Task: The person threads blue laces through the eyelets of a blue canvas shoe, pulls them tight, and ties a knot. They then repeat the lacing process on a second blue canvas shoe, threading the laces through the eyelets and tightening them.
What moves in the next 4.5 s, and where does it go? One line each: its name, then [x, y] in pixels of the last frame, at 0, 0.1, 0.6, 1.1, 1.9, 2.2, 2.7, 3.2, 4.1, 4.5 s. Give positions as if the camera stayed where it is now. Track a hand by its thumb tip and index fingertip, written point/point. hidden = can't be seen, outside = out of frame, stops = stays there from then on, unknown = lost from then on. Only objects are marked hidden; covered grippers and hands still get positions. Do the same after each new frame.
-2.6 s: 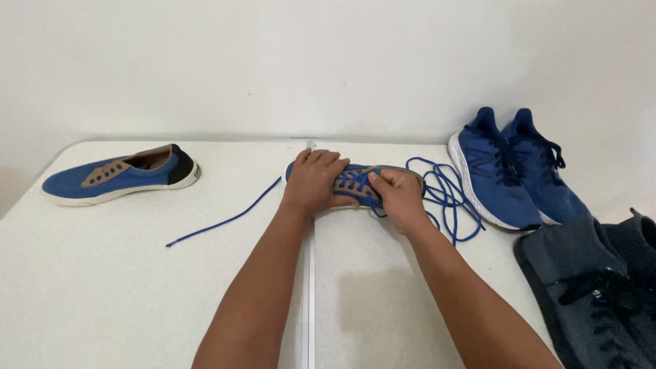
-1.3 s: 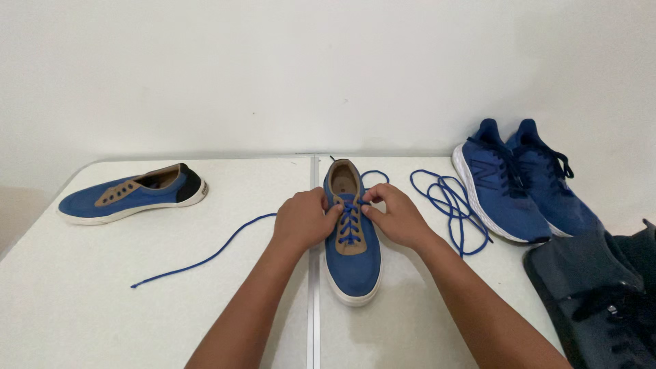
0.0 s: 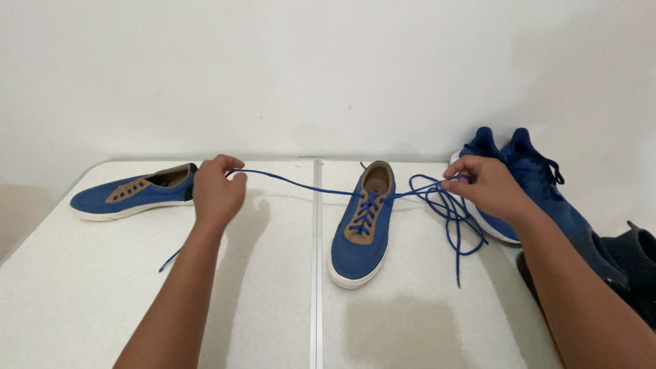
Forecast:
blue canvas shoe with tan trim: [363, 225] [364, 224] [356, 230] [347, 220] [343, 219] [344, 222] stops
blue shoelace: [367, 205] [369, 204] [364, 206] [348, 201] [344, 203] [345, 206] [343, 206] [348, 200] [344, 204] [341, 202]
left hand: [243, 174]/[240, 165] [281, 180]/[276, 165] [354, 195]/[352, 193] [337, 191]/[336, 188] [335, 188]/[334, 186] [344, 189]/[340, 195] [333, 188]/[335, 192] [345, 193]/[341, 187] [333, 187]/[337, 190] [327, 187]/[320, 176]
right hand: [443, 186]/[448, 181] [436, 184]/[438, 180] [456, 201]/[460, 201] [403, 210]/[404, 195] [361, 193]/[361, 194] [359, 200]/[361, 197] [362, 199]/[362, 197] [359, 200]/[359, 190] [360, 199]/[360, 199] [370, 197]/[369, 192]

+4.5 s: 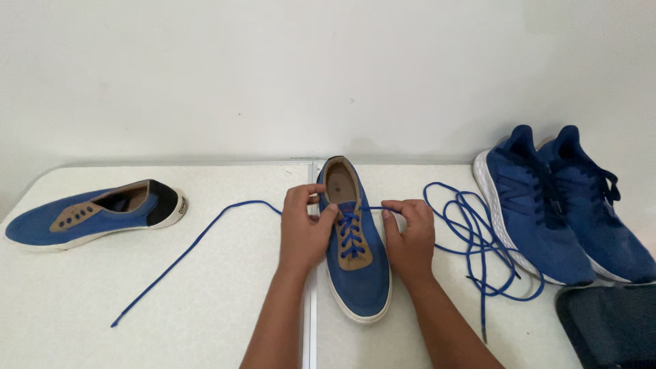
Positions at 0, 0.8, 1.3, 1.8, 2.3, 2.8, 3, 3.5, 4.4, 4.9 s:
blue shoelace: [351, 220] [350, 219] [351, 224] [350, 221] [352, 220] [351, 218] [351, 221] [351, 206] [364, 214] [365, 206]
left hand: [333, 203]/[324, 188] [266, 196]/[260, 201] [341, 219]/[329, 227] [301, 201]/[298, 210] [308, 198]/[295, 209] [295, 193]/[308, 193] [267, 188]/[287, 188] [325, 126]/[348, 132] [372, 155]/[377, 194] [358, 166]/[360, 177]
right hand: [386, 213]/[386, 205] [423, 204]/[435, 197] [370, 213]/[365, 207] [406, 200]/[395, 198] [434, 195]/[418, 195] [448, 195]/[437, 192] [463, 190]/[449, 186] [377, 138]/[359, 136] [374, 154]/[373, 185] [370, 166]/[377, 193]

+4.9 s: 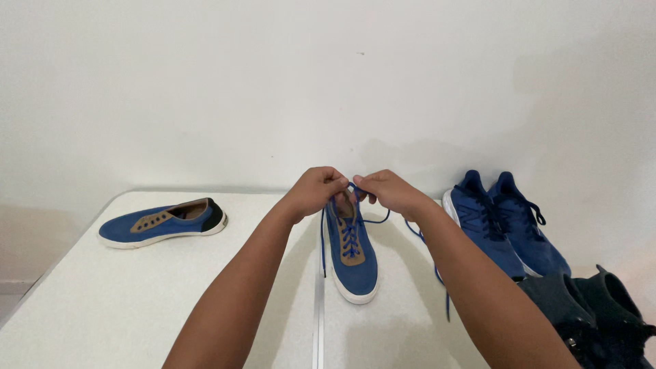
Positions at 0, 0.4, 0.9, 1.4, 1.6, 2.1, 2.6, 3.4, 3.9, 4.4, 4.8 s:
blue shoelace: [350, 209] [347, 201] [349, 194] [346, 204] [346, 220] [344, 225] [343, 230] [343, 229] stops
left hand: [345, 181]/[347, 189] [337, 176]/[340, 188] [330, 171]/[336, 191] [287, 181]/[274, 205] [269, 200]/[258, 217] [329, 218]/[331, 210] [327, 222]/[330, 222] [312, 220]/[314, 225] [312, 218]/[312, 214] [324, 219]/[324, 219] [324, 220]/[324, 216]
right hand: [353, 182]/[358, 201] [355, 188]/[357, 193] [377, 172]/[370, 176] [415, 198]/[419, 203] [421, 220]/[422, 218] [361, 223]/[364, 211] [358, 232]/[361, 212] [374, 224]/[372, 230] [372, 224]/[371, 225] [352, 227]/[354, 225] [355, 227]/[358, 223]

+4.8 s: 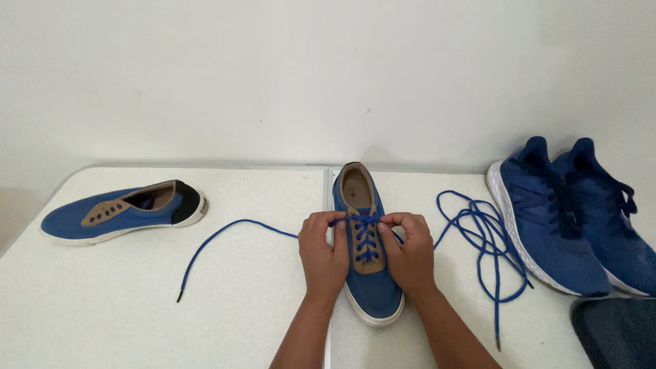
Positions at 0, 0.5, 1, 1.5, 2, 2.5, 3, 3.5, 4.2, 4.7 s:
left hand: [342, 221]/[342, 215] [343, 222]/[345, 219] [346, 222]/[347, 219] [343, 220]/[344, 219] [343, 221]/[345, 218] [345, 222]/[347, 222] [340, 220]/[342, 221] [337, 220]/[335, 226] [302, 205]/[314, 214] [288, 208]/[299, 216]
right hand: [383, 226]/[386, 220] [377, 229]/[377, 214] [380, 227]/[377, 214] [373, 229]/[377, 225] [385, 224]/[386, 217] [386, 223]/[386, 213] [398, 216]/[396, 210] [391, 221]/[393, 222] [429, 194]/[414, 207] [429, 198]/[421, 202]

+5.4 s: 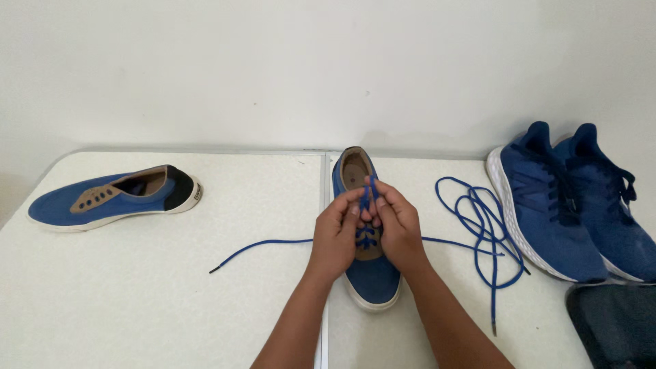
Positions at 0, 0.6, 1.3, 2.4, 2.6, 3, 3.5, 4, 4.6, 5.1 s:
left hand: [358, 205]/[368, 192] [365, 209]/[361, 186] [367, 210]/[362, 192] [356, 212]/[356, 204] [354, 212]/[353, 205] [347, 210]/[350, 204] [348, 209]/[349, 203] [348, 206]/[349, 202] [326, 197]/[327, 201] [335, 207]/[342, 188]
right hand: [380, 200]/[367, 181] [373, 206]/[363, 208] [372, 207]/[365, 211] [364, 220]/[360, 199] [364, 217]/[362, 207] [369, 214]/[364, 196] [365, 214]/[368, 196] [376, 202]/[378, 193] [434, 198]/[430, 208] [391, 216]/[398, 220]

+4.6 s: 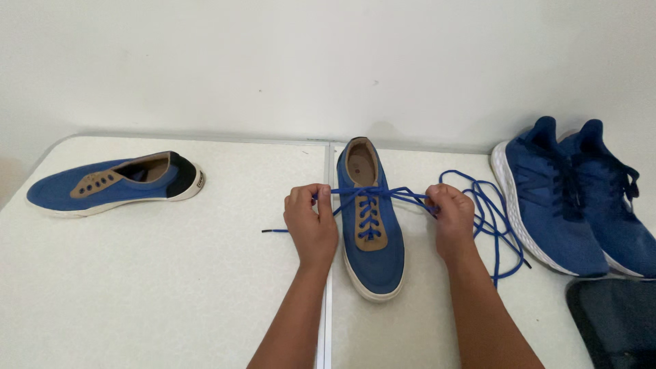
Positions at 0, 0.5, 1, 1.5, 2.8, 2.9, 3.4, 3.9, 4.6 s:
left hand: [325, 187]/[326, 191] [335, 197]/[341, 179] [338, 196]/[341, 179] [323, 191]/[324, 188] [299, 193]/[299, 184] [288, 193]/[290, 184] [297, 196]/[298, 184] [300, 212]/[306, 199] [334, 221]/[320, 183]
right hand: [433, 191]/[428, 201] [390, 207]/[396, 212] [382, 214]/[386, 212] [394, 205]/[395, 205] [414, 199]/[418, 204] [415, 197]/[420, 204] [426, 192]/[427, 197] [443, 218]/[451, 221] [404, 223]/[410, 215]

